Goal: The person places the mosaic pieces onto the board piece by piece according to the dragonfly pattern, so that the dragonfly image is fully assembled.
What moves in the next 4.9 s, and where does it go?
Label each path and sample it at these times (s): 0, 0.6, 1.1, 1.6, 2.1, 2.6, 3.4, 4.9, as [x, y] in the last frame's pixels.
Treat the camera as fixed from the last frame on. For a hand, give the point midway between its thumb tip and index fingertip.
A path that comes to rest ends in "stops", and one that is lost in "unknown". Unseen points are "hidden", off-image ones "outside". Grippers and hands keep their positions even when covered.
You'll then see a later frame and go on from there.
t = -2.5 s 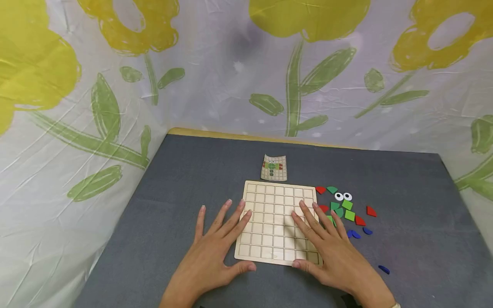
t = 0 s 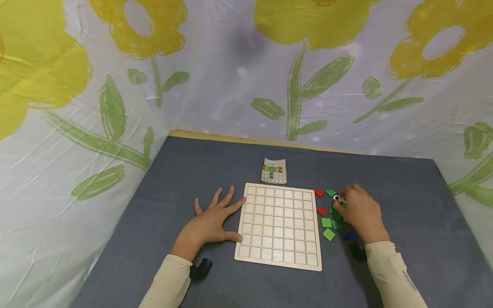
white round eye piece: [337, 198] [324, 198] [290, 198] [273, 199] stops
right hand: [330, 201] [317, 199] [285, 200] [269, 200] [265, 200] [264, 202] [292, 197] [335, 199]

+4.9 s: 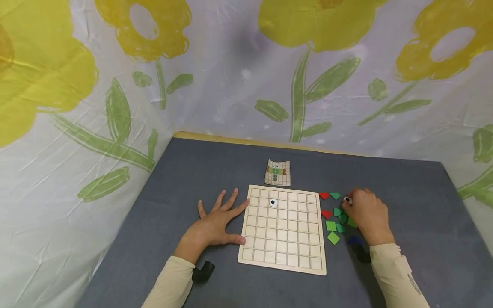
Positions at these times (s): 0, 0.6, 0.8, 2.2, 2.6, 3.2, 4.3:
white round eye piece: [347, 200] [333, 193] [321, 194] [282, 203] stops
right hand: [339, 202] [324, 195] [313, 196] [275, 205] [275, 206] [275, 206] [304, 201]

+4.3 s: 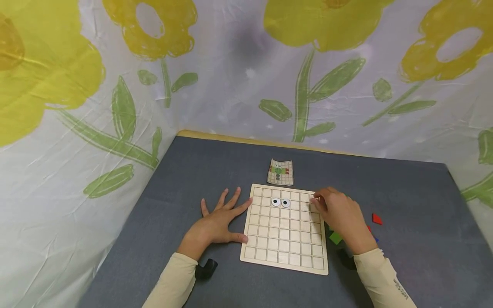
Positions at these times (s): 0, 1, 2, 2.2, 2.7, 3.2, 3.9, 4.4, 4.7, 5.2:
dark green quarter-circle piece: [337, 196] [337, 196] [338, 196] [338, 196] [326, 193] [283, 205] [274, 211] stops
right hand: [306, 201] [331, 198] [328, 198] [329, 197] [318, 194] [279, 205] [270, 210] stops

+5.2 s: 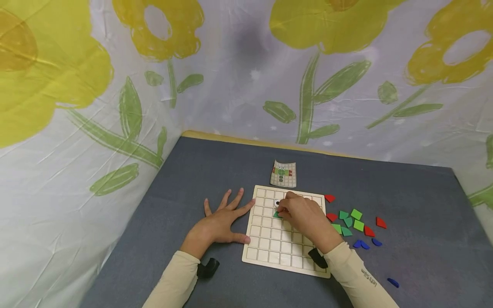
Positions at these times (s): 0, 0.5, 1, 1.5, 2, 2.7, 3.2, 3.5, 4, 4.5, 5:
dark green quarter-circle piece: [344, 215] [344, 215] [344, 215] [344, 215] [343, 214] [343, 212] [337, 210] [327, 208] [302, 211] [289, 214] [288, 214]
right hand: [272, 214] [279, 211] [323, 209] [336, 213] [332, 216] [331, 212] [325, 209] [315, 208] [293, 210] [279, 214] [278, 215]

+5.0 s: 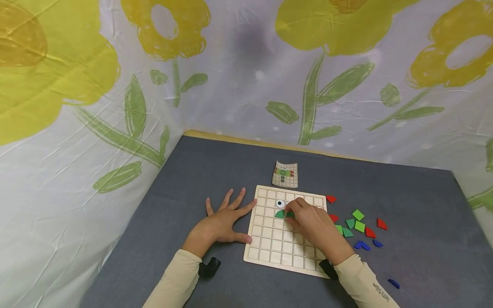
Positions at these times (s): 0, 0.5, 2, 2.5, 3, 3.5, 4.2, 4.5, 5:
dark green quarter-circle piece: [347, 233] [347, 233] [347, 233] [346, 229] [346, 231] [345, 232] [292, 219] [278, 223] [275, 224]
right hand: [280, 215] [279, 216] [329, 213] [336, 230] [339, 234] [336, 233] [291, 223] [277, 224] [272, 228]

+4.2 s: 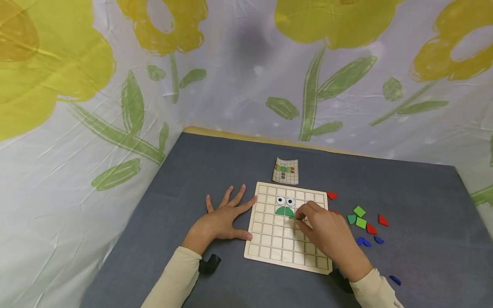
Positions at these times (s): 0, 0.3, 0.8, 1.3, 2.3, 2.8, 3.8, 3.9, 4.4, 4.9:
dark green quarter-circle piece: [293, 216] [278, 220] [275, 222] [276, 220] stops
right hand: [291, 220] [277, 221] [272, 225] [269, 224] [270, 218] [270, 219] [329, 209] [334, 212] [341, 218] [339, 220]

